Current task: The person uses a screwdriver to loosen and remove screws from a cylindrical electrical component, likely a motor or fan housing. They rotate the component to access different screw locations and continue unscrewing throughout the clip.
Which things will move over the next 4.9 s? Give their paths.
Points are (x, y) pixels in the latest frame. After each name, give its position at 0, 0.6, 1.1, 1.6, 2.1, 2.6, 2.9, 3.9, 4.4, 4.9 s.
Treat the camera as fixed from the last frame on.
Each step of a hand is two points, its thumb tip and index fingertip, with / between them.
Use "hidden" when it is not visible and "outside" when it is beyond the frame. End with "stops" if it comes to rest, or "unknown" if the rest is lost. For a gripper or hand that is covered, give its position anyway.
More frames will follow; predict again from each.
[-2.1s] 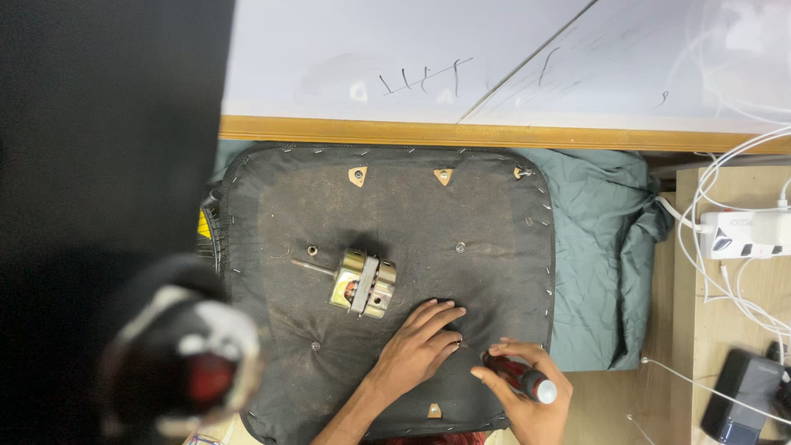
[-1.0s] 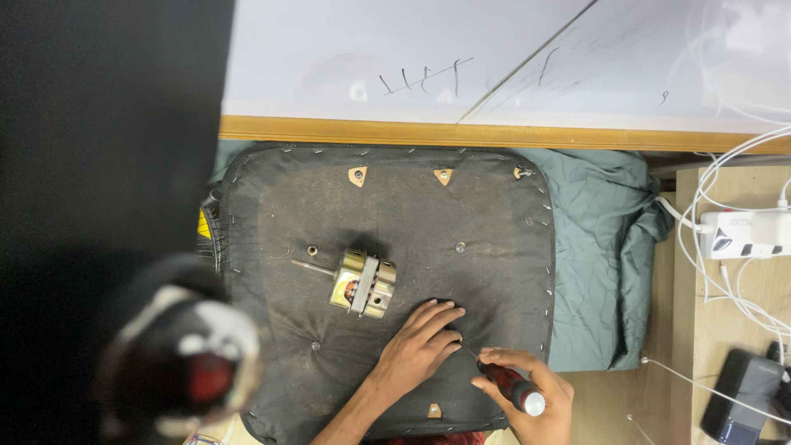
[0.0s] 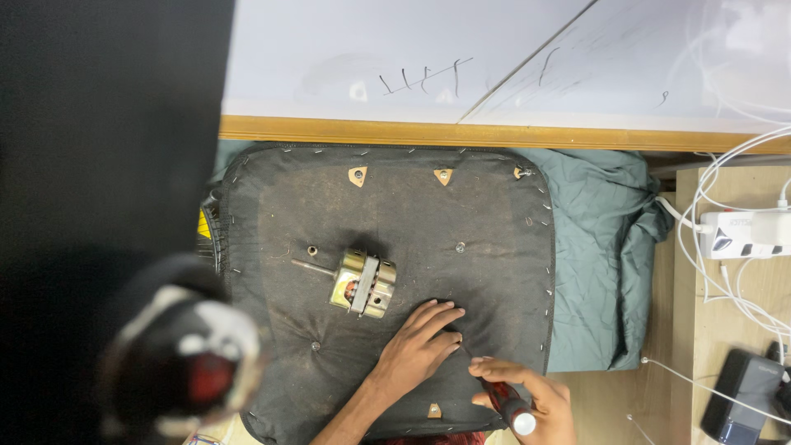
red and black screwdriver: (498, 391) (517, 391) (529, 403) (535, 376) (490, 378) (509, 381) (510, 376) (510, 362) (508, 368) (499, 366)
right hand: (474, 399)/(485, 376) (495, 417)/(501, 404) (501, 411)/(500, 401) (514, 350)/(509, 372) (460, 380)/(486, 358) (476, 381)/(498, 363) (488, 377)/(511, 355) (485, 366)/(510, 340) (478, 374)/(501, 350) (475, 371)/(496, 345)

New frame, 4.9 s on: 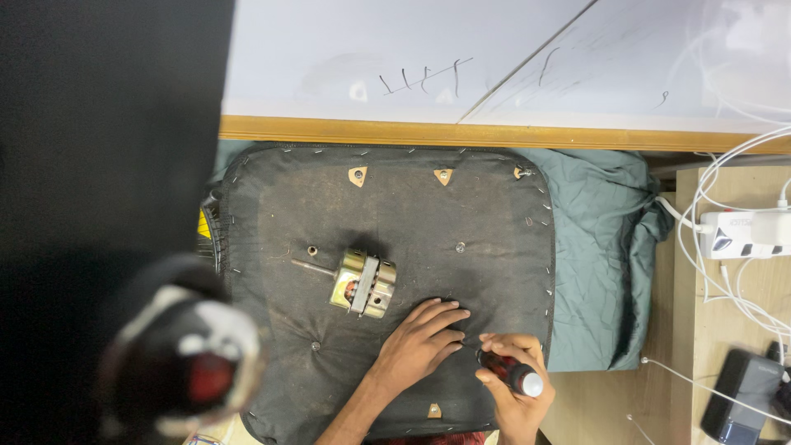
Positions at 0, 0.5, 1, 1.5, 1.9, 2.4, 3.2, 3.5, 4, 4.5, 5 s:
right hand: (476, 370)/(497, 345) (480, 366)/(503, 343) (484, 372)/(506, 340) (492, 370)/(512, 340) (487, 372)/(501, 343) (485, 373)/(502, 338) (484, 375)/(504, 345) (481, 379)/(505, 348) (485, 368)/(508, 345) (490, 376)/(512, 354) (483, 365)/(508, 343)

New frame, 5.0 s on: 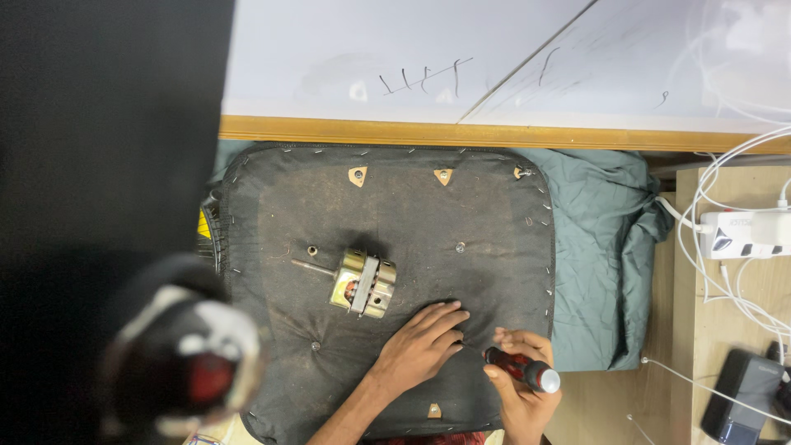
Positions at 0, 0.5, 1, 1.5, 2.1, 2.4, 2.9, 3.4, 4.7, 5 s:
right hand: (484, 365)/(508, 343) (487, 369)/(509, 347) (487, 369)/(506, 349) (498, 373)/(516, 338) (483, 380)/(502, 358) (488, 378)/(507, 352) (485, 374)/(502, 357) (478, 371)/(503, 357) (493, 370)/(516, 342) (490, 372)/(516, 343)

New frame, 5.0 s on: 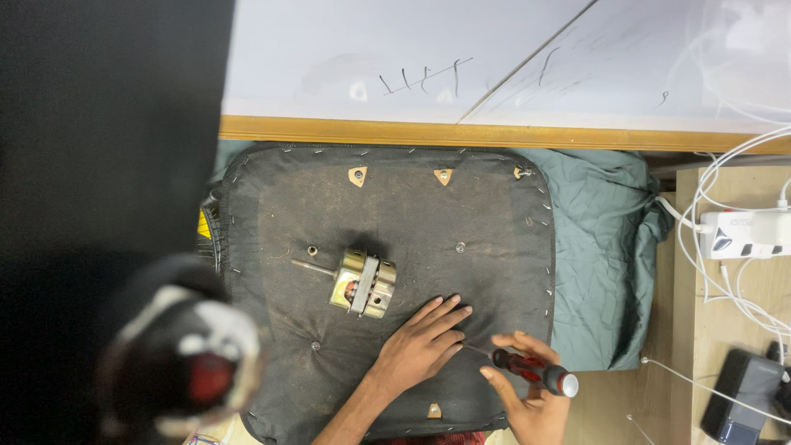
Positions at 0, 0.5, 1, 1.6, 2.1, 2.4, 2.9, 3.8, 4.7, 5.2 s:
red and black screwdriver: (519, 365) (508, 369) (514, 365) (505, 367) (509, 356) (514, 362) (504, 362) (503, 367) (516, 366) (541, 355)
left hand: (461, 350)/(460, 340) (462, 350)/(460, 340) (462, 351)/(460, 341) (462, 351)/(461, 340) (462, 350)/(460, 340) (462, 351)/(460, 342) (462, 351)/(459, 341) (462, 352)/(459, 341) (460, 349)/(458, 341) (420, 364)/(407, 362)
right hand: (490, 372)/(516, 343) (486, 370)/(503, 346) (486, 371)/(508, 345) (478, 366)/(497, 347) (485, 366)/(503, 339) (484, 368)/(510, 341) (485, 372)/(495, 346) (477, 366)/(500, 348) (482, 367)/(506, 345) (519, 354)/(542, 338)

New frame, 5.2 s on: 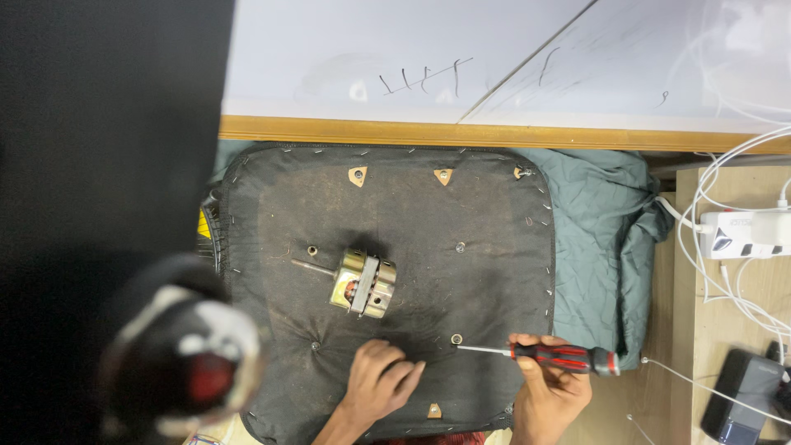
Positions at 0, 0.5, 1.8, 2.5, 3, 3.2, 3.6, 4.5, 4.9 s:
red and black screwdriver: (541, 355) (469, 333) (444, 321) (453, 313) (454, 319) stops
left hand: (421, 364)/(407, 362) (371, 326)/(319, 289) (358, 320)/(340, 310) (363, 320)/(353, 315) (365, 320)/(355, 316) (365, 320)/(355, 315) (365, 320)/(354, 316) (365, 320)/(355, 315) (364, 320)/(347, 314)
right hand: (519, 354)/(542, 338) (490, 345)/(494, 319) (458, 329)/(465, 307) (470, 324)/(473, 303) (468, 334)/(478, 300) (464, 329)/(474, 310) (464, 331)/(480, 315) (465, 332)/(478, 314) (468, 331)/(475, 309)

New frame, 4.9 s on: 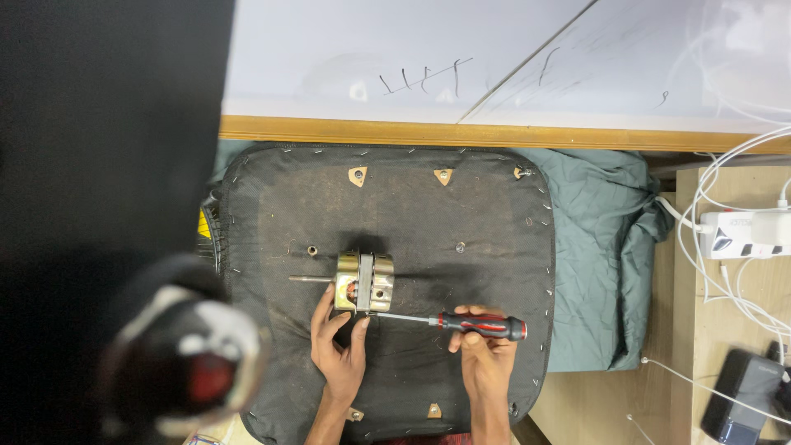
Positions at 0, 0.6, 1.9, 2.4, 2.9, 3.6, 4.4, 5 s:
left hand: (364, 319)/(346, 313) (366, 319)/(353, 313) (367, 318)/(331, 300) stops

